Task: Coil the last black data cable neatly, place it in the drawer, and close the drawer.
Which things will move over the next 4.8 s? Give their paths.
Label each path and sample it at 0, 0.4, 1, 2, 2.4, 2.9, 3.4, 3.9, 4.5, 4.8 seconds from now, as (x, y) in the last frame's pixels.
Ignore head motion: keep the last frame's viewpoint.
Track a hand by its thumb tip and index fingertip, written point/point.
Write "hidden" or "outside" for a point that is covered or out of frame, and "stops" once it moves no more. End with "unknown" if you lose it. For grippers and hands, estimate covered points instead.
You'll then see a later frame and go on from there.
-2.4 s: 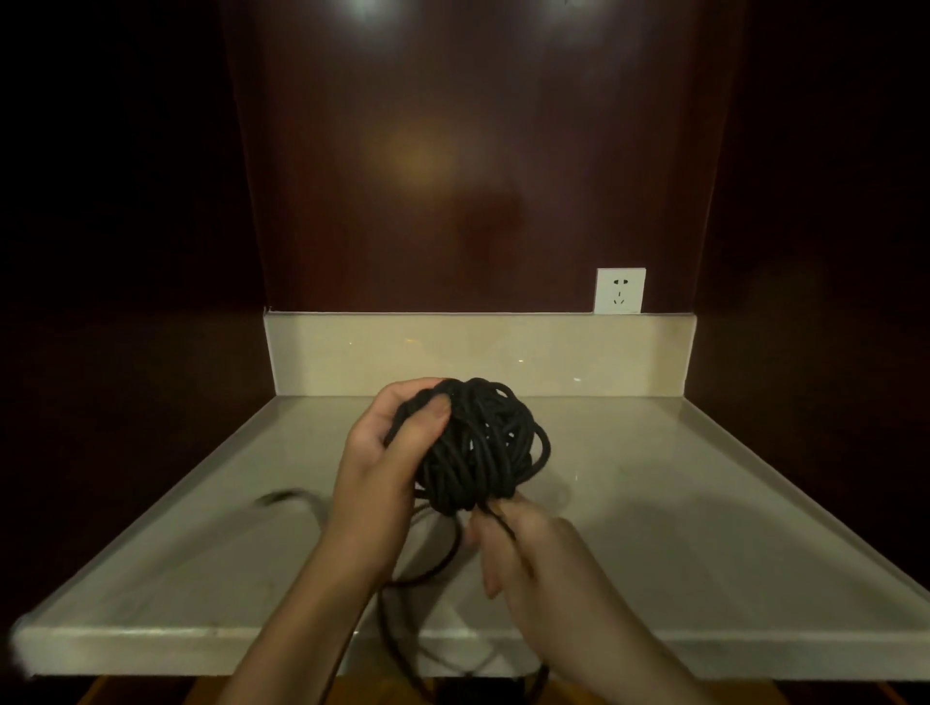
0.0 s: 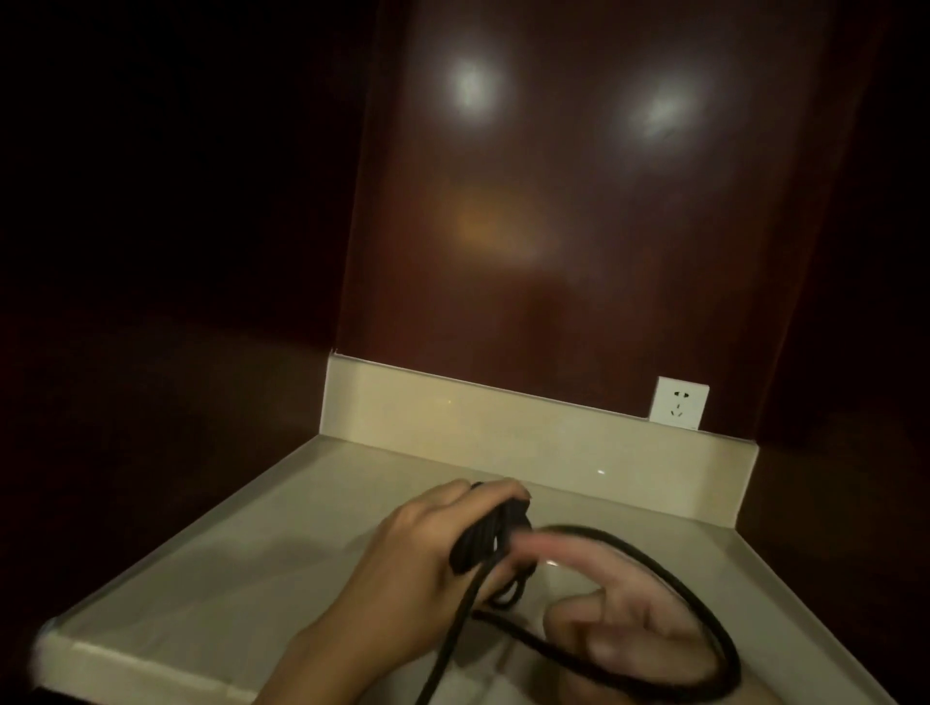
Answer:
black braided data cable: (491, 538) (488, 623) (421, 658) (463, 515) (399, 475) (491, 536) (538, 608) (449, 528) (446, 503) (451, 496)
left hand: (531, 552)/(533, 492) (526, 594)/(531, 564) (474, 599)/(461, 608) (441, 466)/(484, 472) (394, 458)/(374, 432) (520, 540)/(524, 477) (547, 549)/(557, 526) (445, 472)/(488, 478) (414, 455)/(456, 459) (410, 457)/(483, 479)

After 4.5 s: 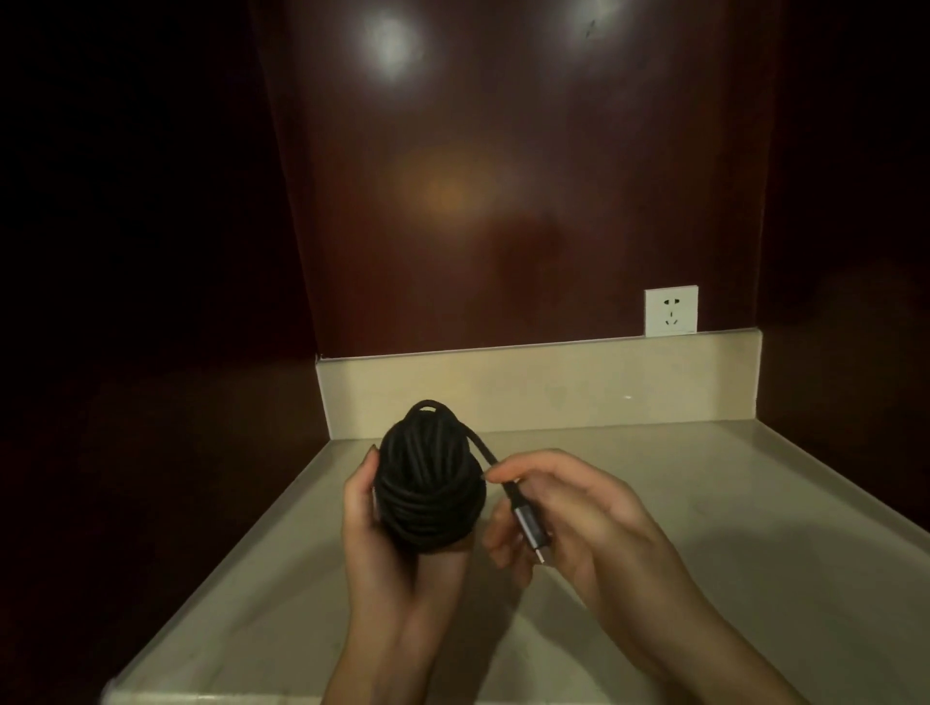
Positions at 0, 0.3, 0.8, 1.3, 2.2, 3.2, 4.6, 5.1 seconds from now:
black braided data cable: (430, 480) (429, 472) (480, 453) (492, 463) (497, 477) (492, 472) (473, 459) (457, 447)
left hand: (391, 441)/(436, 433) (387, 443)/(462, 446) (475, 440)/(451, 377) (517, 480)/(498, 423) (542, 507)/(499, 428) (535, 512)/(507, 434) (528, 494)/(478, 403) (498, 479)/(450, 384)
right hand: (527, 481)/(487, 482) (513, 494)/(472, 466) (572, 461)/(537, 433) (572, 426)/(558, 422) (561, 433)/(551, 434) (502, 525)/(547, 464) (505, 481)/(512, 429) (496, 494)/(519, 495)

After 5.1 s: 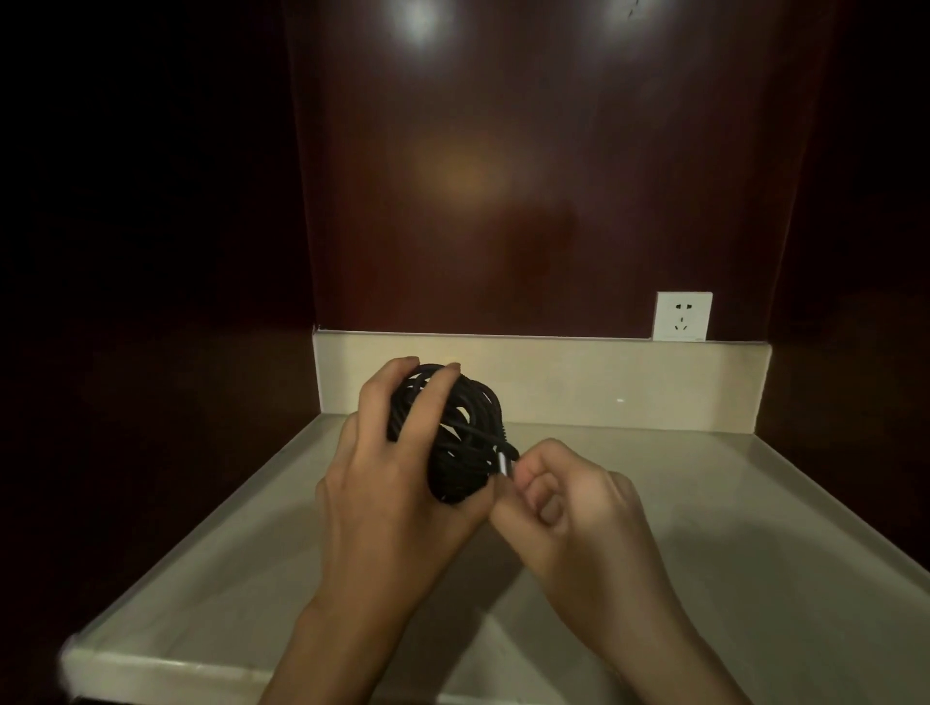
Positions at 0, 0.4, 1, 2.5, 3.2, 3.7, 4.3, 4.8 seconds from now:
black braided data cable: (453, 433) (452, 434) (454, 451) (447, 493) (410, 487) (404, 476) (408, 506) (408, 520)
left hand: (493, 471)/(453, 366) (501, 462)/(440, 362) (502, 460)/(455, 392) (399, 429)/(437, 446) (402, 437)/(401, 395) (416, 445)/(406, 393) (429, 480)/(429, 431) (406, 472)/(405, 446)
right hand: (491, 487)/(514, 490) (467, 551)/(496, 542) (520, 487)/(502, 524) (494, 449)/(502, 500) (473, 518)/(481, 454) (437, 516)/(454, 506) (545, 411)/(566, 419) (509, 449)/(495, 423)

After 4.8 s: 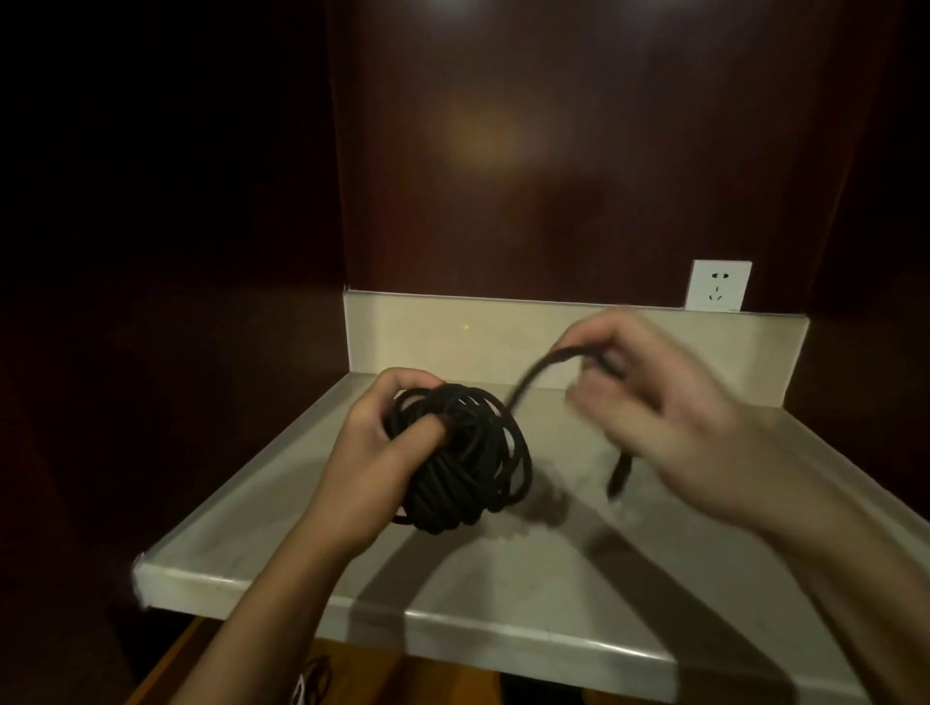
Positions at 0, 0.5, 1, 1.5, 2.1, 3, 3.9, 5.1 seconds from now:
black braided data cable: (458, 456) (450, 446) (439, 470) (453, 500) (424, 458) (437, 417) (425, 404) (428, 419)
left hand: (452, 414)/(450, 392) (432, 405)/(449, 367) (447, 423)/(453, 396) (445, 405)/(498, 417) (396, 415)/(449, 400) (482, 426)/(425, 356) (433, 395)/(395, 343) (418, 397)/(426, 366)
right hand: (560, 390)/(547, 366) (454, 455)/(451, 417) (479, 436)/(496, 412) (453, 396)/(466, 404) (489, 421)/(483, 427) (471, 408)/(480, 412) (516, 403)/(509, 397) (476, 398)/(485, 413)

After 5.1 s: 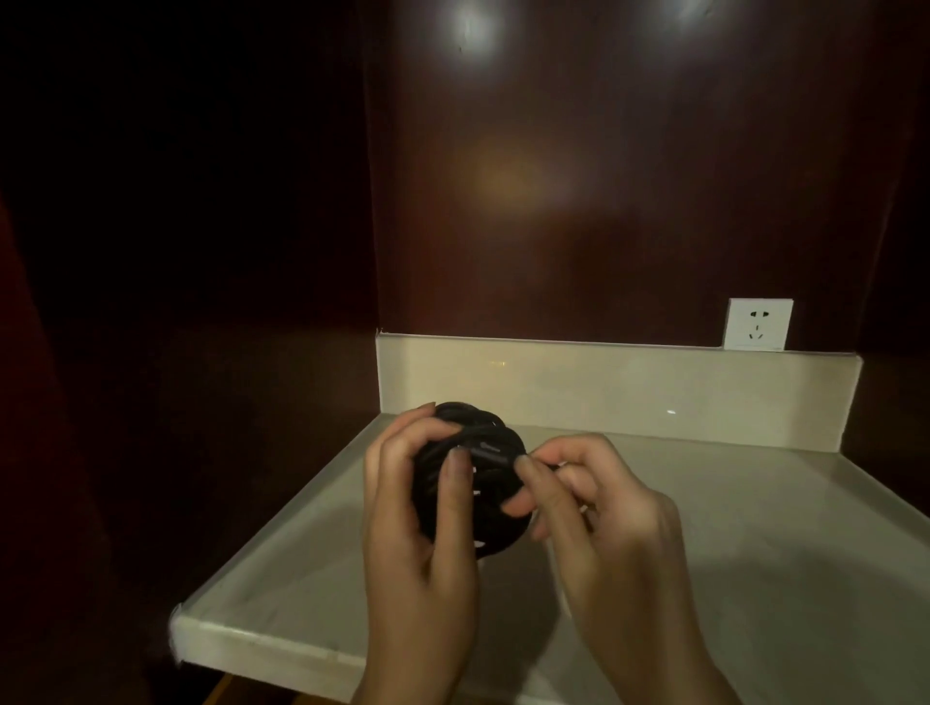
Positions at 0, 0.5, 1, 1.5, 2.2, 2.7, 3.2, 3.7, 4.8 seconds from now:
black braided data cable: (471, 481) (488, 525) (483, 530) (501, 532) (524, 534) (531, 529) (525, 536) (535, 566) (538, 528)
left hand: (461, 459)/(469, 428) (491, 491)/(485, 464) (479, 492)/(489, 478) (528, 522)/(529, 486) (552, 529)/(536, 481) (575, 531)/(559, 471) (538, 508)/(529, 478) (541, 499)/(547, 481) (595, 544)/(552, 450)
right hand: (518, 459)/(527, 474) (519, 480)/(535, 498) (509, 492)/(529, 505) (533, 496)/(540, 486) (559, 426)/(562, 452) (576, 393)/(580, 408) (576, 472)/(546, 499) (524, 461)/(525, 463) (568, 519)/(583, 524)

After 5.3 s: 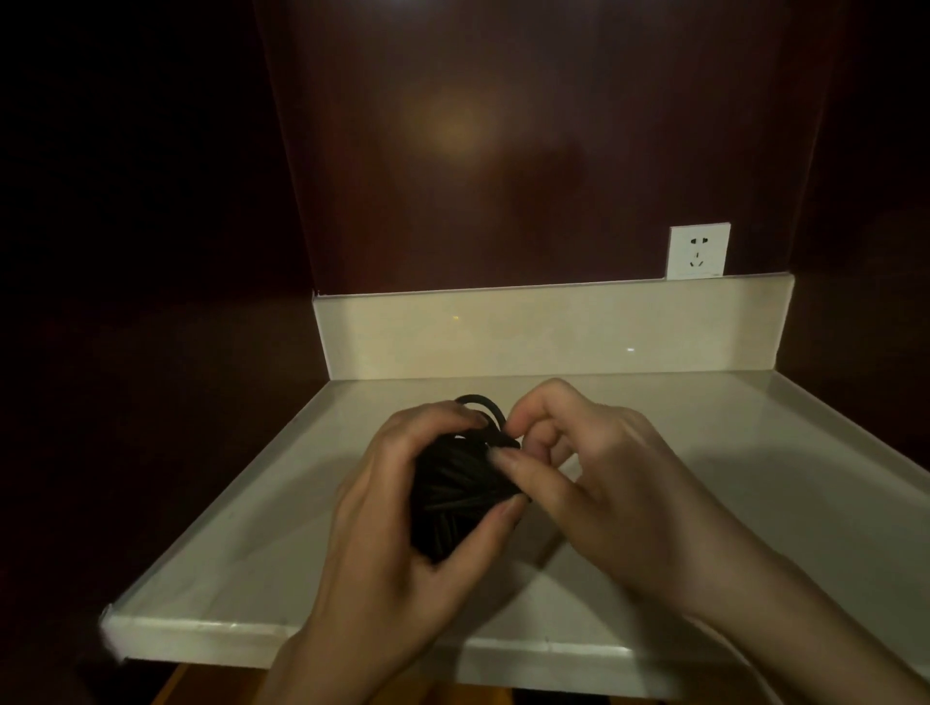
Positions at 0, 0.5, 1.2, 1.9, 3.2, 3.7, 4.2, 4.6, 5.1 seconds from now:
black braided data cable: (462, 486) (484, 504) (473, 526) (466, 514) (474, 490) (462, 466) (457, 490) (456, 488) (471, 482)
left hand: (523, 497)/(480, 404) (538, 526)/(516, 434) (498, 507)/(468, 435) (505, 502)/(476, 423) (500, 471)/(506, 393) (497, 496)/(489, 407) (474, 500)/(482, 428) (469, 474)/(479, 424) (477, 452)/(490, 424)
right hand: (491, 451)/(504, 443) (504, 469)/(495, 455) (511, 490)/(511, 468) (508, 455)/(515, 459) (515, 425)/(520, 446) (502, 418)/(502, 430) (494, 441)/(474, 442) (504, 437)/(513, 444) (534, 398)/(540, 409)

